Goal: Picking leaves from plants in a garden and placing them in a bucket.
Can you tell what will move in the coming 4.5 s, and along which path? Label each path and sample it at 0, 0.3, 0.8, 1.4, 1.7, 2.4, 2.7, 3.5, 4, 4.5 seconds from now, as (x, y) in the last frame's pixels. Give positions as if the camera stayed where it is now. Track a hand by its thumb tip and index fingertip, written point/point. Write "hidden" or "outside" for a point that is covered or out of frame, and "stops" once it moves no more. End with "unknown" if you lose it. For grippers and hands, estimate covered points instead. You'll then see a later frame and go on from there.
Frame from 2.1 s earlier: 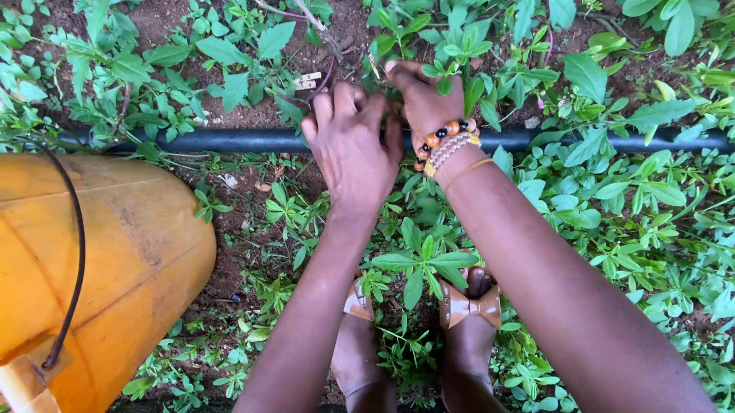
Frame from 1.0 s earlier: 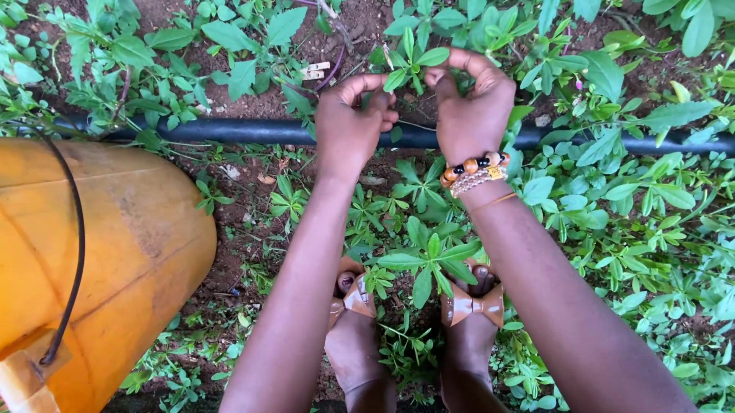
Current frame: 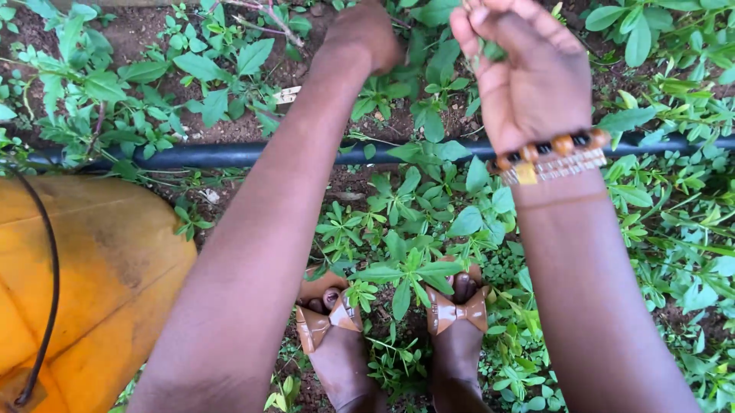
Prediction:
broad-leaved weed plant: (230, 79) (230, 79) (230, 79) (230, 79) (230, 79) (230, 79) (230, 79) (214, 62) (168, 52) outside
small bunch of thin weeds with roots: (482, 48) (422, 24) (405, 5) hidden hidden hidden hidden hidden hidden hidden
small green leafy sprig: hidden (397, 43) (305, 27) hidden hidden hidden hidden hidden hidden hidden
left hand: (399, 60)/(374, 27) (394, 50)/(379, 43) outside outside outside (134, 252)/(101, 228) (242, 123)/(225, 105) (242, 92)/(242, 93) (198, 69)/(183, 64) unknown
right hand: (488, 20)/(491, 9) (430, 8)/(434, 3) (422, 6)/outside outside outside (182, 171)/(149, 164) (309, 76)/(284, 70) (296, 85)/(278, 80) (225, 82)/(205, 18) unknown

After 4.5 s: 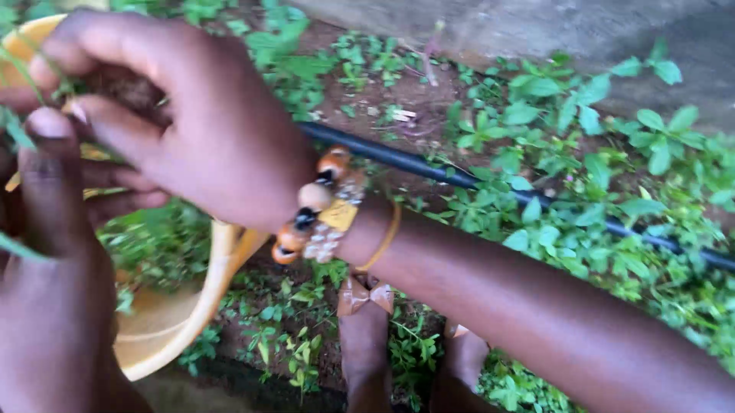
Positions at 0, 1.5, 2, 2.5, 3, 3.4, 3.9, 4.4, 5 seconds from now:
broad-leaved weed plant: (16, 138) (174, 160) stops
handful of small-leaved seedlings: hidden (370, 70) (359, 68) (354, 67) (360, 67) (377, 74) hidden hidden hidden
left hand: (64, 122)/(68, 101) (386, 123)/(389, 108) (373, 79)/(353, 62) (368, 78)/(355, 69) (362, 82)/(348, 63) (386, 70)/(386, 58) (400, 57)/(397, 48) (424, 55)/(412, 32) (417, 50)/(425, 38)
right hand: (100, 105)/(73, 87) (391, 85)/(390, 75) (385, 75)/(394, 50) (393, 61)/(390, 56) (386, 74)/(380, 67) (404, 96)/(402, 90) (441, 77)/(434, 65) (442, 69)/(433, 71) (443, 70)/(437, 68)

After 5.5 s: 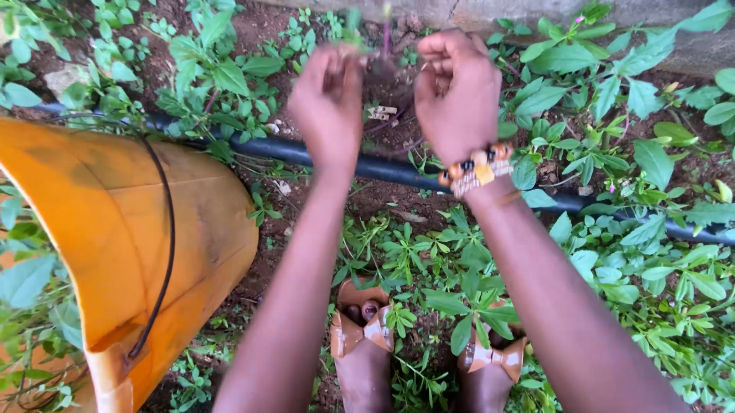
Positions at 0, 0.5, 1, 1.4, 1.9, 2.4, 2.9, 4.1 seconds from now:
handful of small-leaved seedlings: (350, 37) (99, 268) hidden hidden hidden hidden hidden hidden
left hand: (352, 61)/(349, 62) (129, 236)/(100, 222) outside (267, 106)/(265, 85) (290, 97)/(293, 84) outside outside (257, 315)/(251, 298)
right hand: (428, 66)/(420, 48) (168, 225)/(146, 207) outside (299, 34)/(278, 24) (287, 58)/(280, 54) unknown

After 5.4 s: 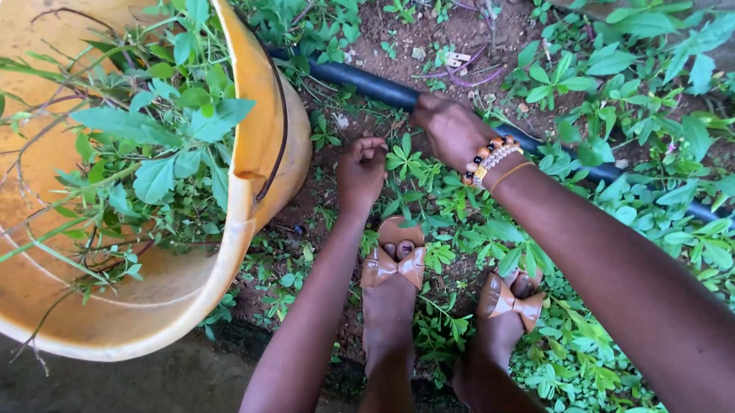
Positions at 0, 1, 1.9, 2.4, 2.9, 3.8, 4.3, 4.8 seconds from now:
left hand: (382, 150)/(381, 146) (367, 121)/(363, 119) (368, 106)/(364, 105) (361, 100)/(348, 103) (340, 112)/(342, 106) (367, 107)/(371, 111) (366, 100)/(367, 113) (364, 134)/(365, 127)
right hand: (427, 130)/(416, 123) (427, 117)/(414, 119) (412, 123)/(406, 116) (411, 128)/(410, 118) (409, 127)/(409, 115) (432, 108)/(427, 92) (384, 64)/(396, 75) (381, 140)/(365, 126)

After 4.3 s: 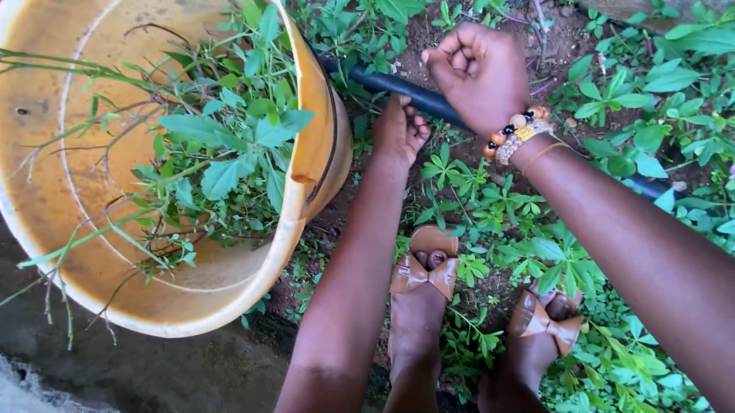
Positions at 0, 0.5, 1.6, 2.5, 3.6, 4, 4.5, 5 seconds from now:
long-stemmed leafy weed: (365, 115) (366, 107) (305, 22) (244, 116) (265, 123) (265, 123) hidden hidden
green weed sprig with a wide leaf: hidden hidden hidden hidden (368, 121) (391, 112) outside (92, 214)
left hand: (404, 96)/(404, 109) (400, 130)/(401, 123) (309, 78)/(303, 72) (272, 237)/(246, 211) (389, 108)/(392, 107) (412, 114)/(411, 111) outside (142, 150)/(156, 123)
right hand: (427, 58)/(439, 70) (417, 135)/(403, 120) (313, 73)/(307, 49) (284, 162)/(263, 172) (417, 107)/(411, 96) (424, 124)/(419, 114) unknown

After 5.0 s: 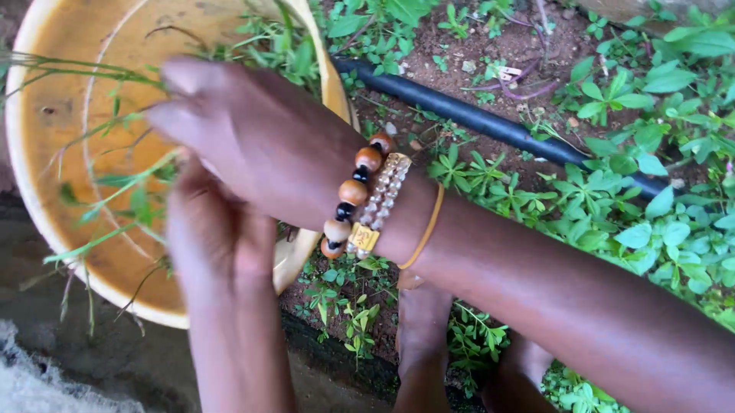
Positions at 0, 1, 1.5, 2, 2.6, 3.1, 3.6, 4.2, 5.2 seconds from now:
tiny tuft of weeds: hidden hidden hidden hidden hidden (464, 125) (455, 90) hidden hidden
left hand: (205, 136)/(221, 111) (488, 149)/(519, 116) (414, 150)/(406, 142) (449, 143)/(436, 127) (459, 127)/(448, 124) (464, 124)/(455, 119) (464, 97)/(468, 86) (256, 105)/(223, 73) (445, 41)/(411, 22)
right hand: outside (511, 74)/(496, 77) (489, 96)/(481, 93) (491, 102)/(486, 94) (499, 95)/(491, 91) (489, 110)/(482, 107) (485, 91)/(465, 73) (303, 147)/(305, 141) (480, 29)/(476, 19)

